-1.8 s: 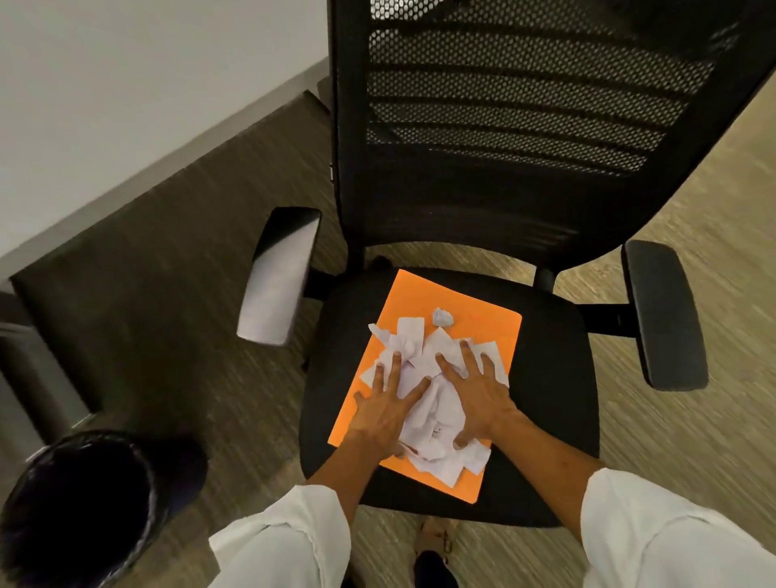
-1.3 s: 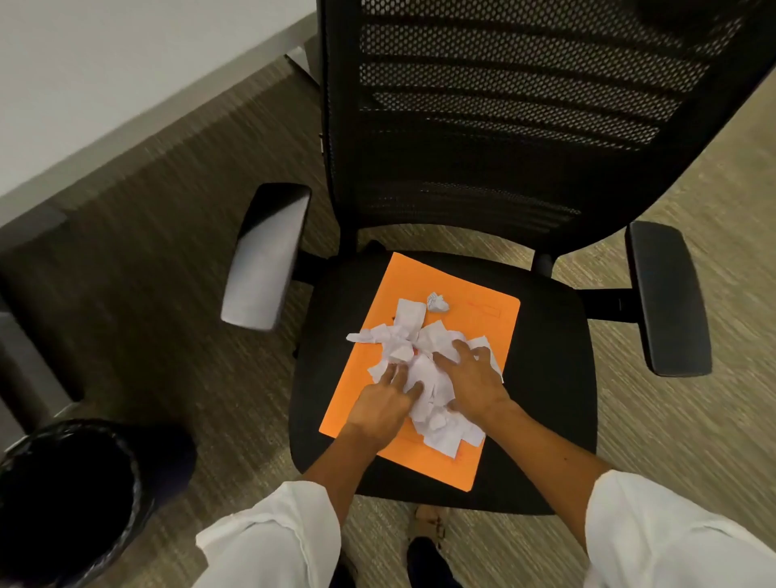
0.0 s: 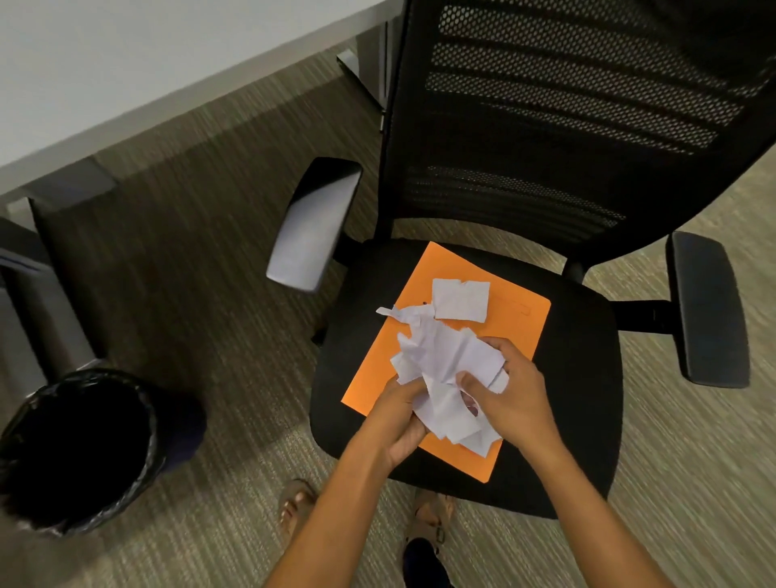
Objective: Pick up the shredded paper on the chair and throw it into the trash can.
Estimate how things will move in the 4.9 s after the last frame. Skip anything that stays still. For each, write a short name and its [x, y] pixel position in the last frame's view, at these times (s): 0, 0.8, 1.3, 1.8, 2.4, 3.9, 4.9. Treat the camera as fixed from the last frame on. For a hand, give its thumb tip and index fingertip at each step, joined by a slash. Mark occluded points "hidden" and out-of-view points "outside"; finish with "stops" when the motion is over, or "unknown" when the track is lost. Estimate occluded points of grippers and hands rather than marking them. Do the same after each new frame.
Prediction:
bunch of torn white paper: [446, 376] [394, 372] [196, 427] [70, 444] [134, 430] stops
bunch of torn white paper: hidden [465, 368] [465, 368] [465, 368] [465, 368] [460, 384] [463, 375]
left hand: [451, 370]/[452, 350] [403, 366]/[403, 353] [170, 427]/[171, 413] outside [105, 466]/[50, 442] [439, 389]/[449, 371] [444, 361]/[458, 358]
right hand: [459, 372]/[472, 343] [418, 368]/[453, 325] [370, 349]/[346, 346] [47, 483]/[53, 442] [160, 450]/[160, 419] [471, 413]/[463, 378] [461, 368]/[462, 358]

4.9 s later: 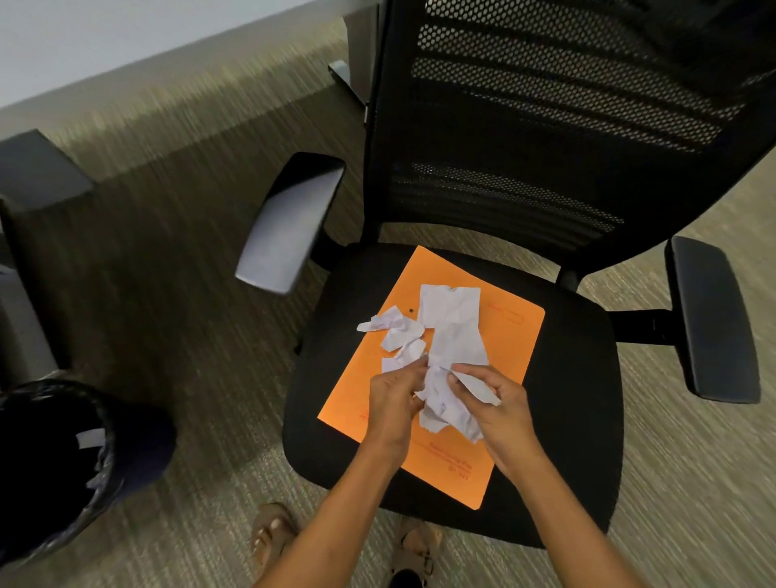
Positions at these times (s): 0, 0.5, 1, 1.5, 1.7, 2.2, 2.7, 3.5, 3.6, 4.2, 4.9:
bunch of torn white paper: [451, 388] [446, 384] [459, 389] [477, 394] [475, 396] [449, 421] [270, 456] outside [3, 426] [86, 449] [86, 449]
left hand: [430, 373]/[445, 369] [421, 363]/[430, 360] [410, 323]/[406, 310] [410, 399]/[434, 347] [410, 395]/[421, 368] [387, 423]/[387, 387] [146, 497]/[182, 447] outside outside outside [317, 408]/[304, 393]
right hand: [448, 380]/[449, 369] [443, 361]/[452, 352] [470, 368]/[476, 369] [480, 379]/[495, 379] [482, 384]/[497, 384] [451, 401]/[471, 403] [190, 488]/[182, 462] outside outside outside/[49, 374] [341, 324]/[350, 321]

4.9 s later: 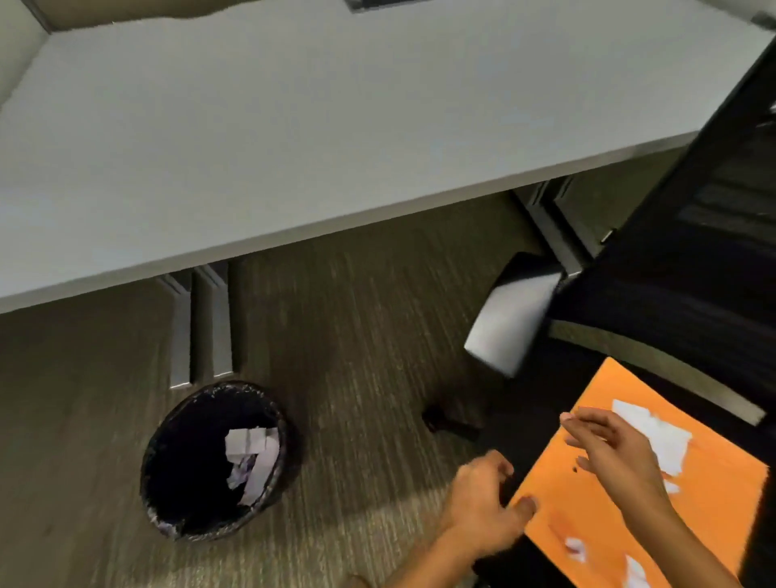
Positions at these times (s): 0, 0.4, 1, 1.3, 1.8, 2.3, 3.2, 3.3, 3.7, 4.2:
small bunch of torn white paper: [655, 436] [655, 436] [655, 436] [655, 436] [644, 439] [635, 486] [503, 544] [480, 534] [356, 502] [241, 438]
left hand: [535, 499]/[512, 477] outside/[618, 487] [613, 557]/[617, 543] [607, 496]/[620, 494] [636, 440]/[635, 431] [641, 464]/[637, 451] [511, 533]/[501, 490] [487, 527]/[478, 483] [330, 509]/[311, 470] [186, 441]/[179, 438]
right hand: [562, 420]/[570, 420] [688, 512]/[731, 491] [652, 505]/[651, 467] [656, 490]/[662, 487] [653, 449]/[658, 445] [657, 474]/[660, 473] [518, 520]/[535, 517] [492, 515]/[505, 512] [334, 496]/[330, 488] [192, 437]/[191, 429]

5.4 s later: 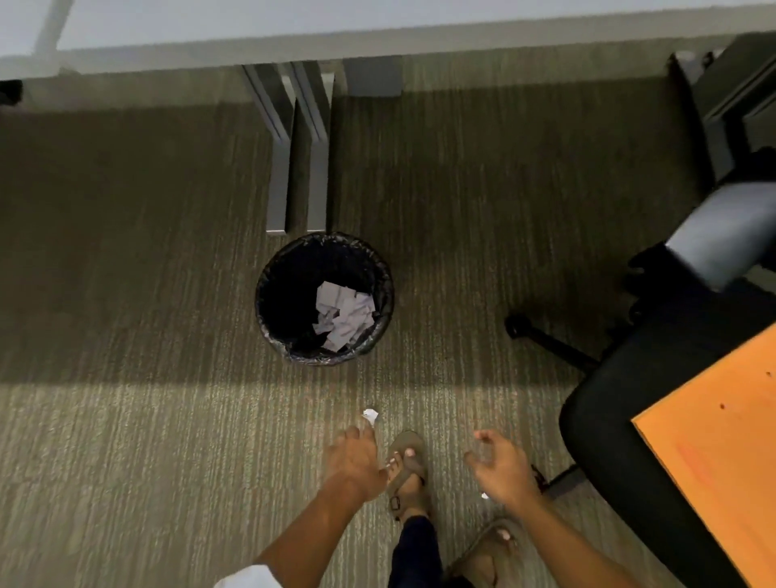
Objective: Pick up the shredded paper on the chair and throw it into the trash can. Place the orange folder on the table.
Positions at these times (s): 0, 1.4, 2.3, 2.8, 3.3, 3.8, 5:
small crumpled paper scrap: [485, 495] [485, 495] [484, 500] [414, 426] [359, 346] [335, 321] hidden
small white paper scrap: [370, 416] [370, 416] [398, 423] [398, 419] [330, 342] [307, 310] hidden
left hand: [388, 466]/[364, 427] [371, 460]/[384, 425] [379, 437]/[390, 432] [401, 431]/[398, 435] [331, 347]/[337, 344] [310, 317]/[309, 311] [557, 369]/[547, 367]
right hand: [466, 456]/[471, 438] [486, 518]/[472, 490] [481, 502]/[480, 496] [411, 434]/[417, 424] [336, 347]/[347, 338] [313, 313]/[317, 308] [692, 388]/[663, 403]

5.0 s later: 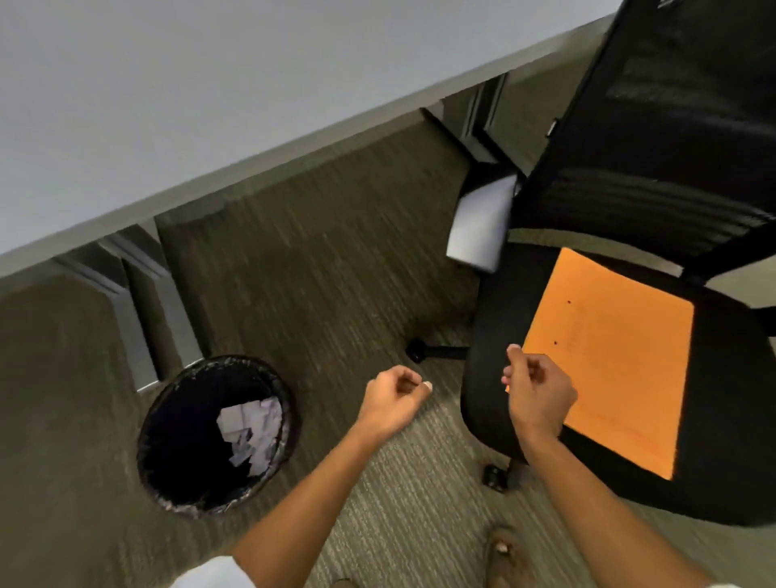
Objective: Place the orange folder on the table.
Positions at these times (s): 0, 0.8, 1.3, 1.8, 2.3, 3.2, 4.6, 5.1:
orange folder: [612, 355] [640, 358] [670, 341] [665, 279] [771, 31] hidden outside outside
left hand: [428, 385]/[422, 387] [547, 367]/[544, 352] [551, 379]/[552, 351] [499, 336]/[492, 325] [367, 312]/[360, 298] unknown
right hand: [516, 347]/[507, 368] [666, 407]/[701, 411] [694, 390]/[693, 385] [705, 311]/[718, 301] [754, 169]/[719, 171] outside outside outside

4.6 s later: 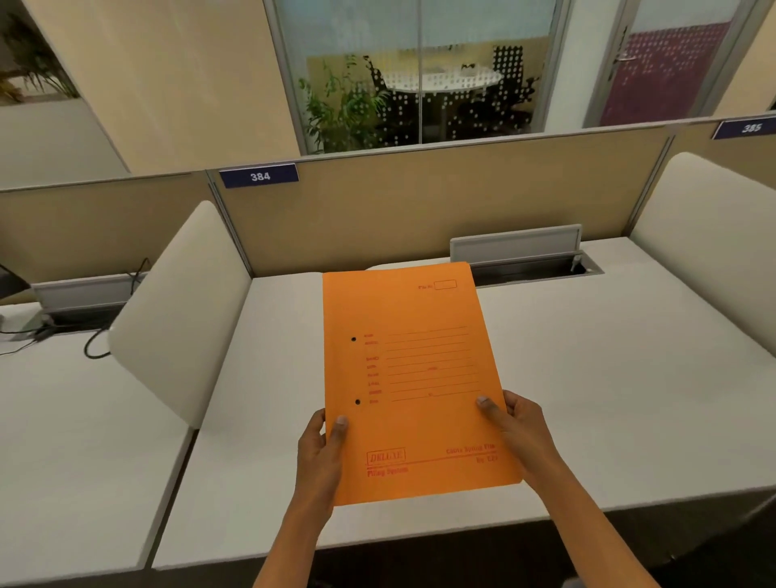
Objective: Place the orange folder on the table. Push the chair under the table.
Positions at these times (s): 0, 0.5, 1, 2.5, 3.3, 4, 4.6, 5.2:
orange folder: [415, 382] [398, 331] [385, 294] [411, 293] [409, 291] stops
left hand: [343, 412]/[346, 406] [338, 346]/[342, 346] [328, 305]/[333, 306] [394, 316]/[377, 302] [401, 315]/[379, 295] [406, 312]/[391, 299] [422, 294]/[416, 287] [471, 322]/[467, 312]
right hand: [480, 392]/[477, 389] [447, 330]/[446, 332] [427, 293]/[427, 293] [440, 292]/[445, 284] [432, 290]/[447, 284] [427, 310]/[437, 300] [445, 310]/[459, 295] [499, 343]/[522, 325]

